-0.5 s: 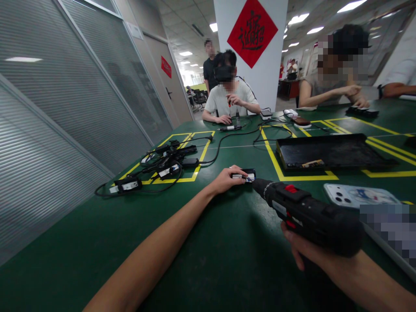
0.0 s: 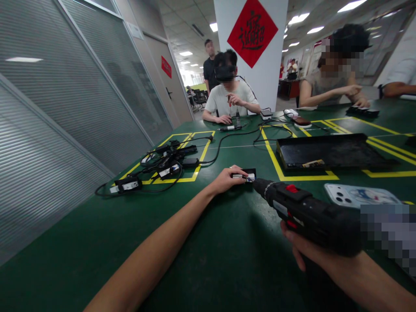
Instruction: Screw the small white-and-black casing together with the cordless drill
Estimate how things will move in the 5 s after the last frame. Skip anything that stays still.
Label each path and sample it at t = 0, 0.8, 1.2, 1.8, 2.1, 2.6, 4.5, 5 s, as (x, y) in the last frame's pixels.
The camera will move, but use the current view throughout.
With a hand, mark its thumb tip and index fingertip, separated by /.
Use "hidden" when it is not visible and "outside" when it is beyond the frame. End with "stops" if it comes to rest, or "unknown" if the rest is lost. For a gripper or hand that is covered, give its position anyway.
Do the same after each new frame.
black and red cordless drill: hidden (306, 218) (300, 224) (304, 219) (304, 218) (307, 216) hidden hidden

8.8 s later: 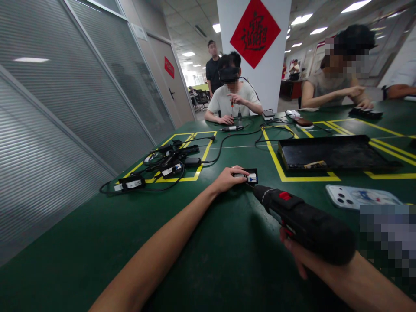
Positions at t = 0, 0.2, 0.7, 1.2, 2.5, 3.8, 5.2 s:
right hand: (278, 238)/(281, 241) (281, 238)/(282, 238) (280, 240)/(284, 241) (280, 241)/(284, 242) (290, 240)/(296, 256) (280, 240)/(280, 235) (286, 243)/(288, 248)

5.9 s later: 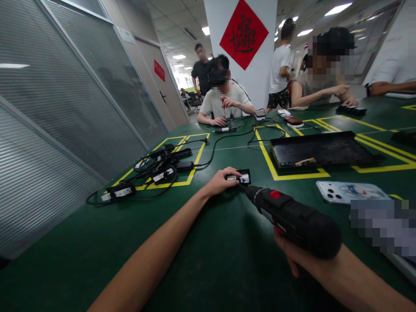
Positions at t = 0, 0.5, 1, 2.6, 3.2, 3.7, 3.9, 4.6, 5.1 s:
black and red cordless drill: (294, 222) (294, 223) (294, 222) (292, 223) (294, 224) (306, 225) (303, 223) (296, 220) (290, 224)
right hand: (279, 236)/(276, 239) (277, 242)/(276, 238) (272, 238)/(273, 234) (277, 235)/(286, 247) (275, 238)/(279, 234) (282, 231)/(280, 236) (282, 230)/(279, 234) (275, 235)/(273, 220) (270, 235)/(265, 201)

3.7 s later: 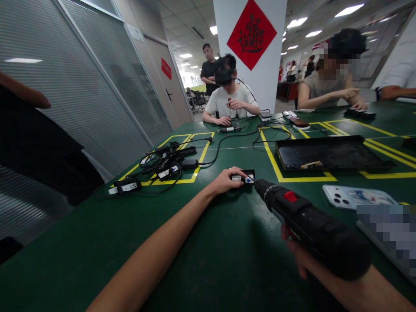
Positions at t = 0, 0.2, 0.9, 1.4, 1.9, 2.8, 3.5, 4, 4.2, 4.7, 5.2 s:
black and red cordless drill: (314, 229) (311, 227) (303, 223) (296, 226) (297, 223) stops
left hand: (242, 185)/(247, 178) (242, 184)/(247, 178) (243, 184)/(248, 178) (243, 184)/(249, 175) (243, 184)/(247, 177) (244, 186)/(247, 168) (243, 185)/(247, 178) stops
right hand: (289, 234)/(287, 239) (288, 232)/(285, 236) (281, 238)/(279, 222) (276, 237)/(271, 203) (284, 232)/(276, 213) (278, 237)/(280, 234) (278, 233)/(277, 232) (279, 235)/(280, 233) (280, 236)/(280, 233) (280, 234)/(280, 208) (281, 236)/(281, 238)

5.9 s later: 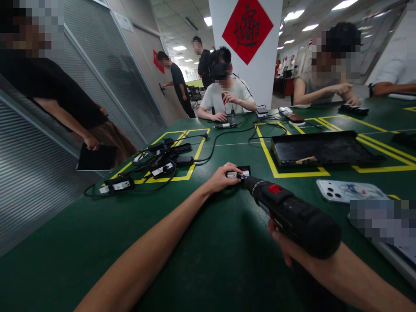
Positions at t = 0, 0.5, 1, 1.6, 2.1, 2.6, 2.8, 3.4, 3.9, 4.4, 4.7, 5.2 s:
right hand: (274, 234)/(273, 203) (274, 231)/(273, 219) (274, 231)/(275, 228) (276, 228)/(275, 229) (275, 230)/(275, 230) (275, 230)/(275, 230) (276, 231)/(274, 225) (276, 226)/(274, 227) (276, 227)/(274, 231) (276, 228)/(276, 232) (275, 230)/(280, 247) (274, 230)/(273, 226)

